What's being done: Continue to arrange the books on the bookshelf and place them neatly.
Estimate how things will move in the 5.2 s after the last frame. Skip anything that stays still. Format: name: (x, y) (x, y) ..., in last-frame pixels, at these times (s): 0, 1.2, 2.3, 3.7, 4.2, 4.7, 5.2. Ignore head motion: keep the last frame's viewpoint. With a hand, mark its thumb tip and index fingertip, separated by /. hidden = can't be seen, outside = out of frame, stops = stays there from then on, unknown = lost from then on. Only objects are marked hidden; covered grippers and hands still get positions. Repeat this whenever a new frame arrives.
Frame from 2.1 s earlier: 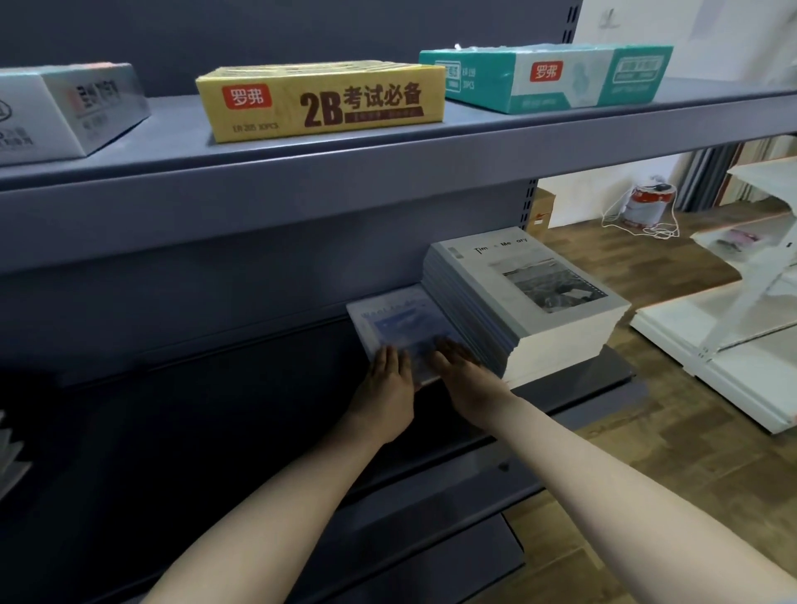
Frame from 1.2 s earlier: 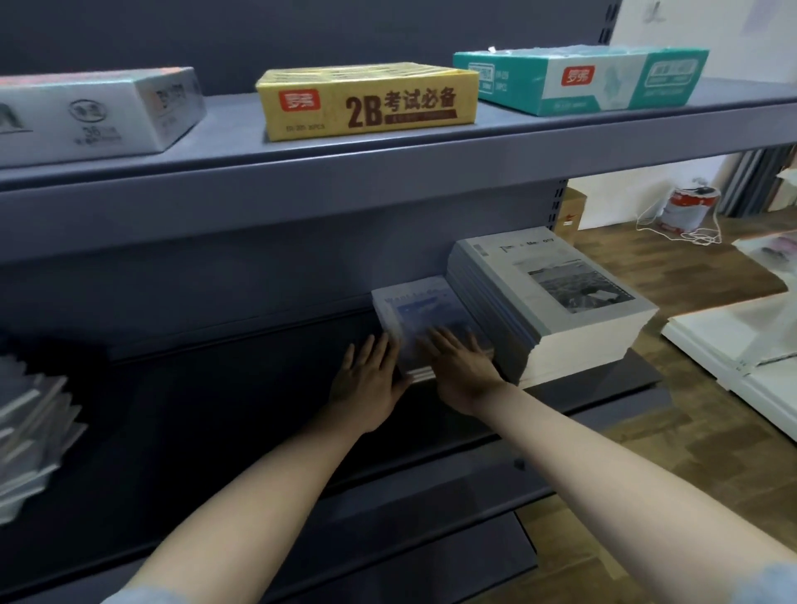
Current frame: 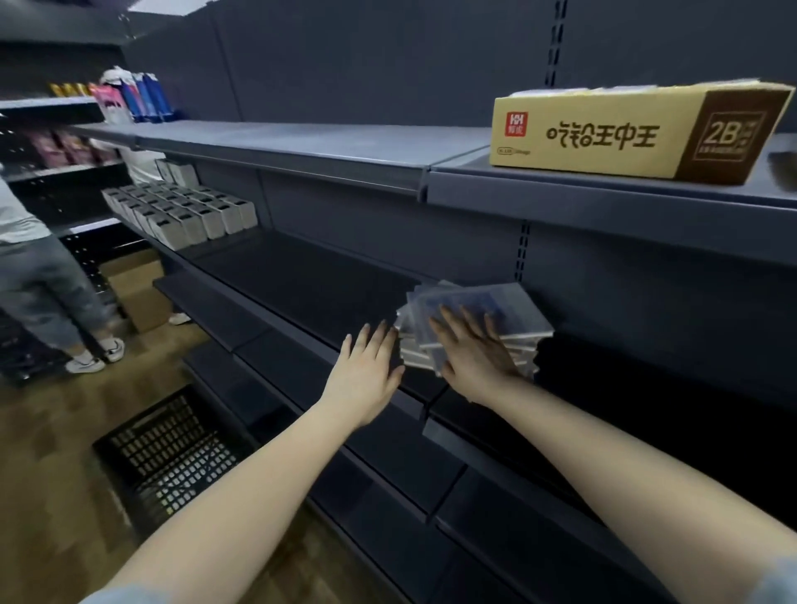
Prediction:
pale blue notebook: (481, 314) (511, 338) outside outside outside outside outside
left hand: (403, 362)/(393, 320) (502, 402)/(493, 386) outside outside outside (747, 490)/(729, 421) (493, 398)/(483, 348)
right hand: (441, 355)/(433, 311) (570, 392)/(541, 368) outside outside outside (785, 511)/(779, 437) (526, 401)/(522, 361)

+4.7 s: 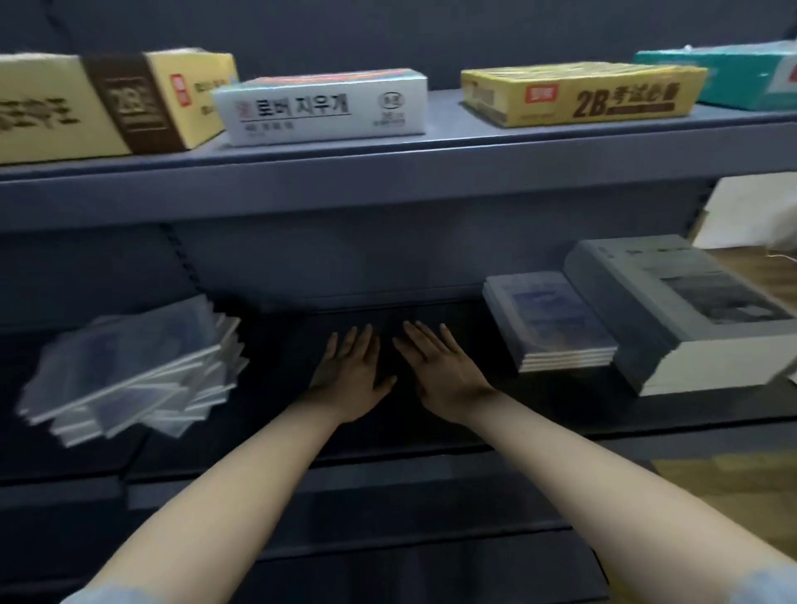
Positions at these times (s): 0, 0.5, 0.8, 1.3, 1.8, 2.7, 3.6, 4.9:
pale blue notebook: (124, 354) (124, 354) (127, 350) (146, 353) (165, 376) (243, 377) (567, 349) (547, 306)
left hand: (395, 373)/(376, 330) (177, 426)/(146, 380) (104, 451)/(68, 406) (57, 457)/(15, 404) (86, 490)/(107, 419) (222, 456)/(233, 417) (543, 389)/(563, 350) (561, 348)/(532, 329)
right hand: (414, 374)/(395, 327) (207, 410)/(193, 372) (123, 410)/(113, 360) (169, 384)/(152, 372) (212, 390)/(189, 371) (321, 403)/(267, 385) (635, 412)/(603, 401) (579, 351)/(578, 313)

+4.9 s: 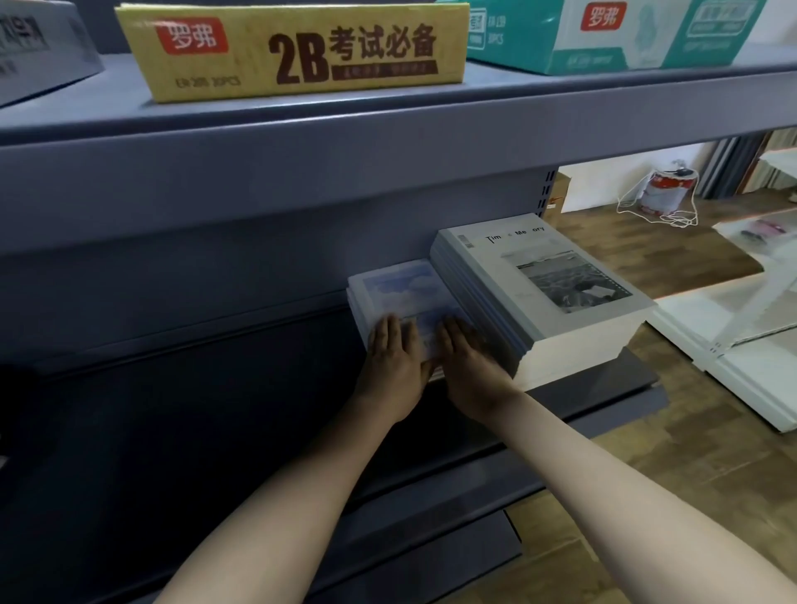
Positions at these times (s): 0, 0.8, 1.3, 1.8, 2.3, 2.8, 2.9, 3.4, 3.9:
pale blue notebook: (412, 311) (407, 309) (325, 318) stops
pale blue notebook: outside outside outside outside outside outside outside outside (73, 405)
left hand: (430, 358)/(403, 338) (434, 366)/(417, 318) (186, 405)/(151, 347) outside outside outside outside outside outside
right hand: (450, 358)/(445, 314) (442, 367)/(435, 316) (207, 395)/(194, 352) outside outside outside outside outside (87, 463)/outside

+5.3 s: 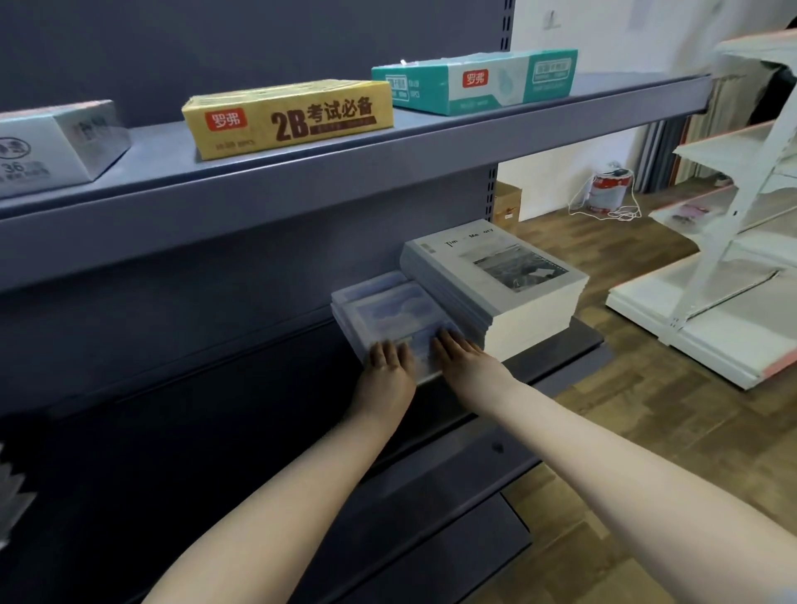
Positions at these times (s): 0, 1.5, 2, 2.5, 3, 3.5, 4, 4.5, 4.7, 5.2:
pale blue notebook: (403, 328) (388, 307) (357, 308) stops
notebook with blue and yellow starry cover: outside outside outside outside outside outside outside outside outside (100, 473)
left hand: (390, 387)/(383, 380) (383, 356)/(359, 320) (191, 439)/(165, 404) outside outside outside outside outside outside (22, 601)/(47, 566)
right hand: (448, 356)/(437, 323) (408, 361)/(393, 312) (196, 456)/(173, 398) outside outside outside outside outside outside (129, 542)/(93, 542)

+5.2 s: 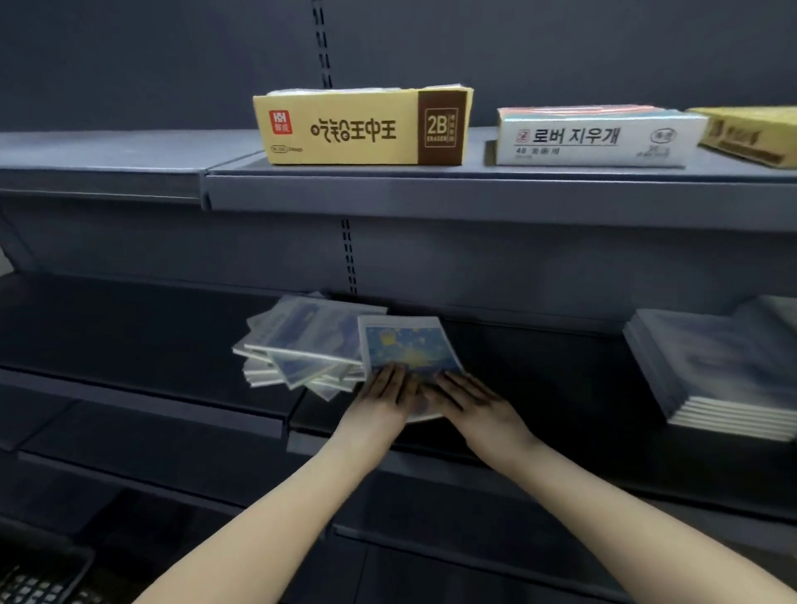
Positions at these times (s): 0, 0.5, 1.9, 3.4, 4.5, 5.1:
notebook with blue and yellow starry cover: (410, 359) (584, 368) (730, 369) (722, 350) stops
pale blue notebook: (316, 329) (316, 329) hidden hidden (323, 329) (323, 345)
left hand: (399, 408)/(403, 397) (524, 436)/(557, 392) (710, 466)/(694, 416) (724, 403)/(728, 349) (342, 359)/(318, 311) (316, 377)/(304, 331)
right hand: (462, 415)/(432, 400) (631, 420)/(605, 409) (771, 404)/(770, 383) (734, 391)/(754, 352) (361, 352)/(360, 310) (385, 358)/(366, 336)

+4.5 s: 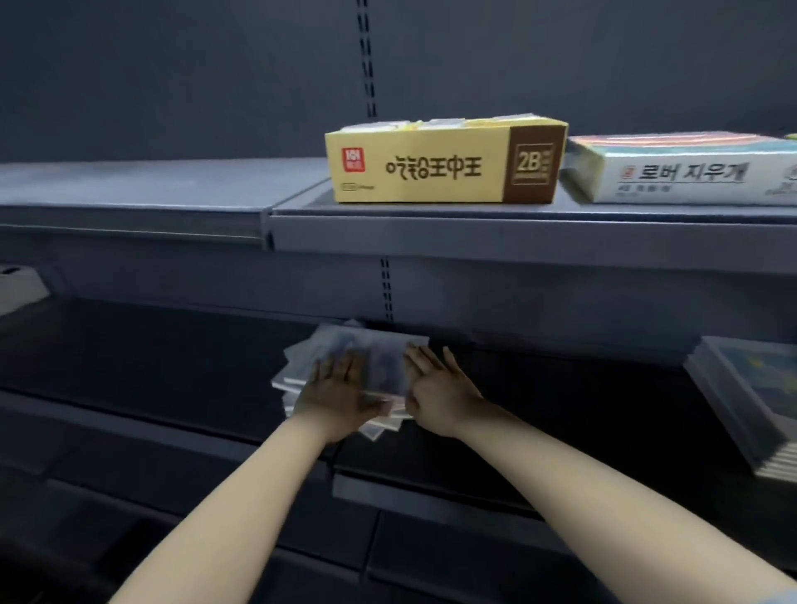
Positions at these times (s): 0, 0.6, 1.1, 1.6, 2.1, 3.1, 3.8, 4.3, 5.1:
pale blue notebook: (361, 361) (358, 379) (403, 396) (476, 395) (656, 435) (674, 407) (673, 398) stops
left hand: (386, 396)/(358, 344) (359, 417)/(345, 366) (384, 459)/(377, 446) (440, 455)/(451, 438) (614, 473)/(636, 443) (644, 457)/(663, 416) (648, 454)/(666, 411) (646, 454)/(661, 409) (653, 457)/(667, 407)
right hand: (407, 389)/(404, 344) (431, 396)/(409, 371) (435, 430)/(402, 406) (542, 443)/(501, 400) (729, 554)/(689, 494) (715, 466)/(696, 431) (711, 452)/(694, 424) (714, 450)/(692, 419) (714, 452)/(696, 428)

